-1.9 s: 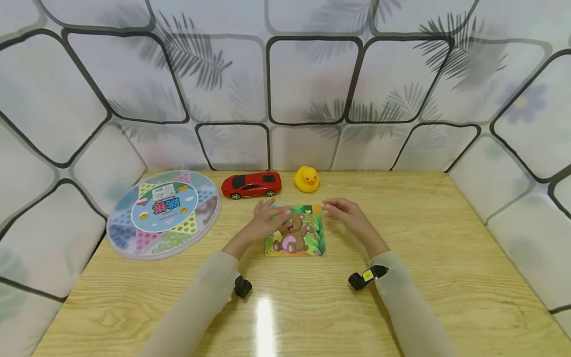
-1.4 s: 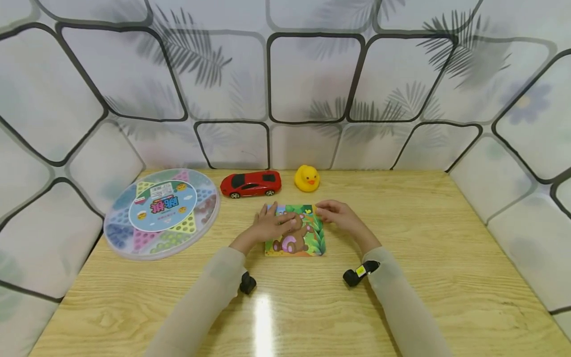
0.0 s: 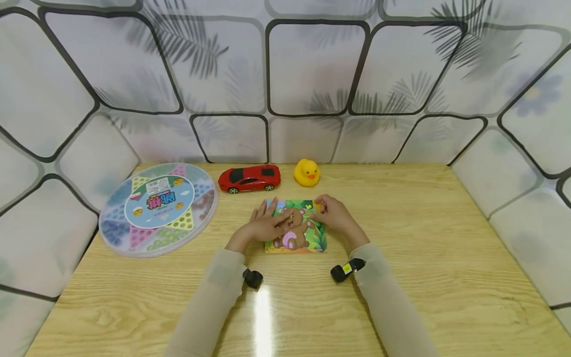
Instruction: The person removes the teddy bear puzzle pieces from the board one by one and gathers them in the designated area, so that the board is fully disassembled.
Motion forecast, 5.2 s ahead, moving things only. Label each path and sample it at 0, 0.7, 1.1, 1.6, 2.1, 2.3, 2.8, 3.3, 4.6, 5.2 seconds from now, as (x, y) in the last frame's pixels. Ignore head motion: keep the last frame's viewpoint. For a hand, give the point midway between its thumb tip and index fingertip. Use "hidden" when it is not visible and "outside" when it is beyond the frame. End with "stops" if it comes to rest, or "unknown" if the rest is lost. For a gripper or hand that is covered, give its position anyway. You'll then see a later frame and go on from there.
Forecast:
green puzzle piece with yellow butterfly: (309, 206) (309, 207) (309, 207) (309, 206) (309, 205) (309, 204) (316, 201) (333, 195) stops
right hand: (313, 209) (314, 210) (313, 209) (314, 208) (313, 206) (314, 205) (322, 200) (338, 194) stops

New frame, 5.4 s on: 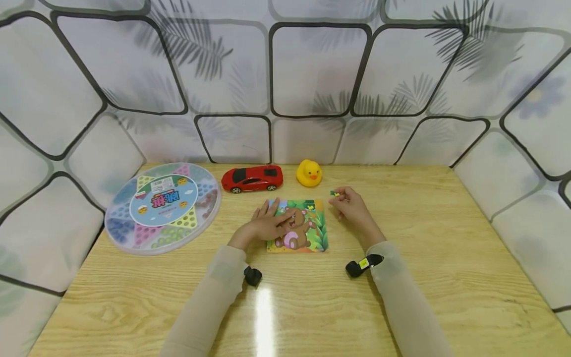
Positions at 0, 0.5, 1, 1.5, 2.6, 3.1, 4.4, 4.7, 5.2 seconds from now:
right hand: (330, 197) (306, 209) (304, 212) (304, 213) (303, 214) (302, 213) (306, 208) stops

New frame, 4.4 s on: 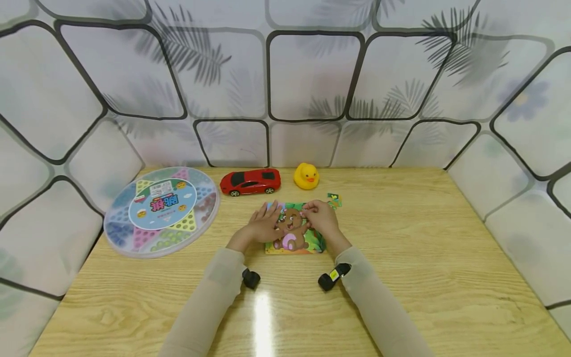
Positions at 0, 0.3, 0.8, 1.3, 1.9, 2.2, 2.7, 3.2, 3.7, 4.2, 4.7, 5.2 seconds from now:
green and brown puzzle piece with bear's forehead: (294, 209) (293, 209) (294, 209) (304, 205) (336, 199) (349, 198) (355, 199) stops
right hand: (303, 210) (303, 211) (304, 210) (314, 204) (345, 195) (356, 195) (365, 196) (366, 197) (368, 198) (364, 198) (337, 196) (300, 204)

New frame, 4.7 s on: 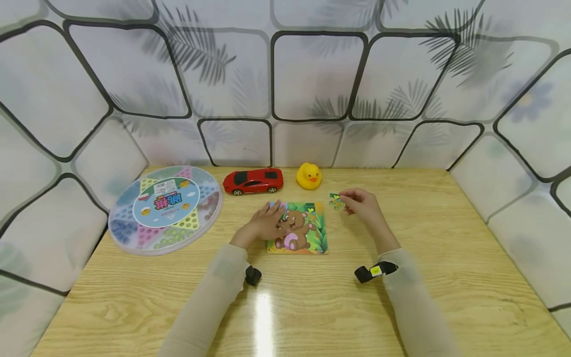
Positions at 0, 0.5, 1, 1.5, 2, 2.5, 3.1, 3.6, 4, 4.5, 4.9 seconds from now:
left hand: (287, 216) (287, 217) (287, 217) (280, 218) (276, 219) stops
right hand: (340, 196) (303, 204) (288, 210) (286, 211) (286, 210) stops

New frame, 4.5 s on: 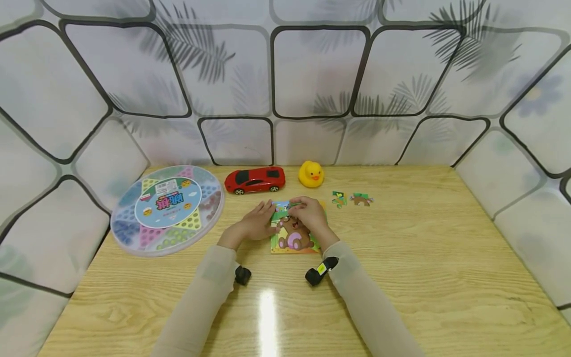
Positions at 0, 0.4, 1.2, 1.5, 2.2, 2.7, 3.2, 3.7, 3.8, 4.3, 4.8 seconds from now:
blue and green sky puzzle piece: (282, 209) (283, 208) (293, 203) (318, 199) (380, 195) (387, 198) stops
right hand: (288, 206) (290, 205) (301, 199) (326, 195) (386, 191) (392, 193) (392, 196) (393, 196) (394, 195) (389, 194) (361, 198)

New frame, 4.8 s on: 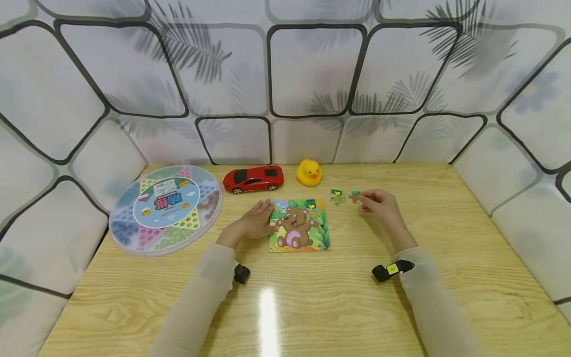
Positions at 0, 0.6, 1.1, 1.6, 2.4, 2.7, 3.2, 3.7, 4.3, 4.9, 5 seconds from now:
right hand: (359, 196) (328, 209) (317, 221) (317, 222) (317, 221) (317, 222) (318, 221) stops

